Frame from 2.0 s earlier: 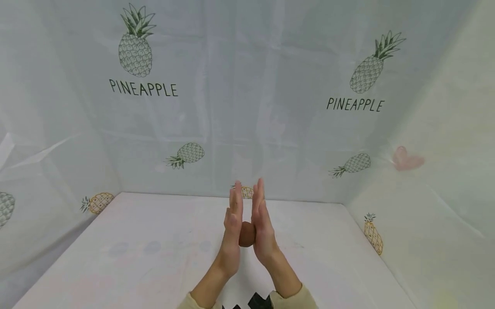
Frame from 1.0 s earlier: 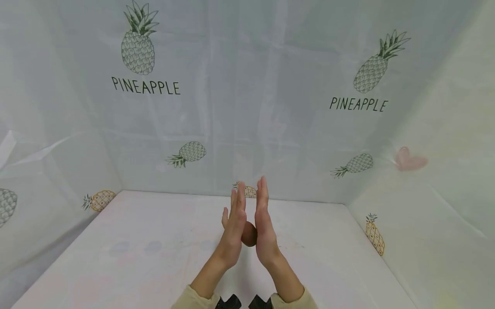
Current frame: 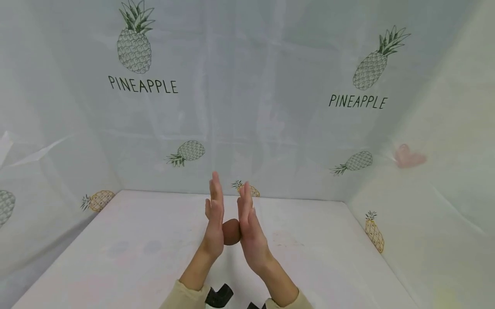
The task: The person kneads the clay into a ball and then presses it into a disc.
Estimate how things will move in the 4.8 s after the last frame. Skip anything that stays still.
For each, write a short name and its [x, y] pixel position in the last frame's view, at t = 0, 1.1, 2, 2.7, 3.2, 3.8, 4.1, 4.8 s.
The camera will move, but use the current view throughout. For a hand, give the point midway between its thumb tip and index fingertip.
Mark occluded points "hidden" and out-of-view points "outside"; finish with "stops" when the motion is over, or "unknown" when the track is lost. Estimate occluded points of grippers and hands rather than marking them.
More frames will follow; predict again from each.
brown clay ball: [231, 232] [240, 234] [248, 233] [240, 234] [240, 234] [252, 234] [234, 235] [255, 235]
left hand: [214, 189] [225, 194] [235, 197] [224, 193] [224, 192] [241, 200] [219, 190] [242, 201]
right hand: [251, 196] [251, 194] [269, 189] [255, 193] [260, 194] [269, 187] [249, 196] [277, 187]

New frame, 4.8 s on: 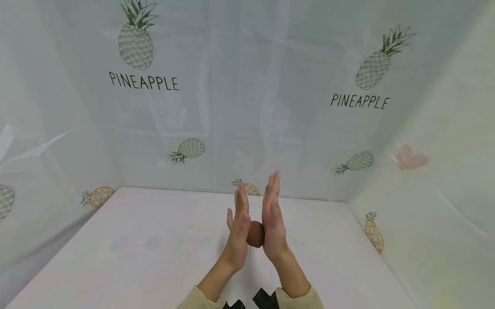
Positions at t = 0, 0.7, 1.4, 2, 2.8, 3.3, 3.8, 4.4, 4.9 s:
brown clay ball: [255, 234] [240, 234] [245, 234] [250, 234] [241, 235] [251, 233] [252, 232] [233, 233] [252, 233]
left hand: [243, 200] [226, 192] [235, 196] [237, 197] [229, 193] [239, 197] [239, 199] [215, 187] [239, 197]
right hand: [277, 186] [257, 191] [260, 190] [270, 188] [257, 191] [272, 187] [271, 186] [251, 196] [272, 187]

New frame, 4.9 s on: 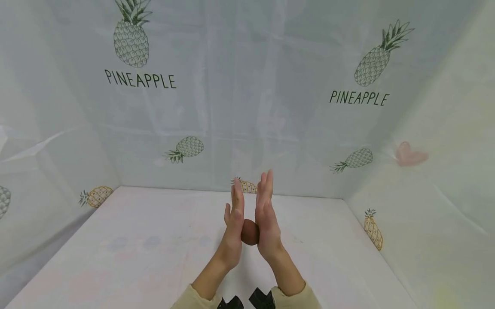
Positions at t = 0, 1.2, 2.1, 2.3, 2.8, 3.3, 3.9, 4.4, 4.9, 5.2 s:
brown clay ball: [250, 232] [247, 232] [226, 231] [240, 230] [249, 230] [229, 231] [255, 229] [230, 231] [237, 228] [254, 230]
left hand: [237, 196] [234, 195] [205, 183] [225, 190] [234, 195] [208, 183] [241, 197] [211, 184] [219, 188] [243, 198]
right hand: [271, 186] [268, 186] [248, 194] [264, 188] [267, 186] [243, 194] [275, 183] [245, 195] [260, 189] [277, 182]

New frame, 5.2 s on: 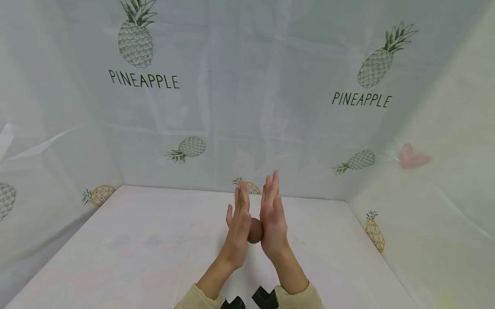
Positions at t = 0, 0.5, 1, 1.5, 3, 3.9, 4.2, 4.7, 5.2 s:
brown clay ball: [255, 230] [232, 231] [238, 228] [255, 229] [241, 228] [243, 229] [246, 230] [236, 229] [247, 231]
left hand: [244, 198] [214, 185] [223, 189] [242, 197] [227, 191] [230, 192] [237, 196] [222, 188] [236, 195]
right hand: [278, 183] [248, 193] [263, 188] [280, 183] [264, 189] [262, 188] [261, 188] [255, 192] [264, 188]

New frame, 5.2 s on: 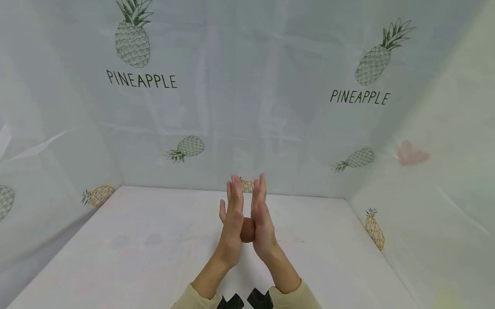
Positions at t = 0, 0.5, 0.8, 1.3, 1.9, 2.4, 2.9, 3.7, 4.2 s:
brown clay ball: [247, 230] [230, 230] [244, 231] [237, 231] [246, 230] [233, 230] [244, 230] [241, 230] [233, 231]
left hand: [236, 194] [214, 185] [229, 192] [221, 188] [233, 193] [220, 187] [233, 193] [228, 191] [220, 188]
right hand: [264, 186] [250, 193] [263, 188] [254, 190] [266, 186] [252, 192] [262, 187] [261, 187] [251, 192]

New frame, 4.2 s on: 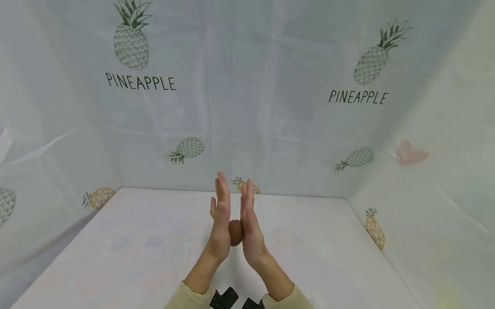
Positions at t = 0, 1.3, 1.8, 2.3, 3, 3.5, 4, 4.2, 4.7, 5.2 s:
brown clay ball: [235, 233] [245, 230] [234, 231] [251, 229] [231, 230] [228, 231] [250, 230] [254, 229] [229, 229] [234, 228]
left hand: [222, 189] [230, 192] [217, 187] [237, 195] [211, 185] [209, 182] [235, 193] [240, 196] [212, 184] [218, 186]
right hand: [253, 192] [269, 187] [253, 192] [275, 183] [247, 194] [247, 197] [276, 185] [276, 183] [246, 194] [257, 189]

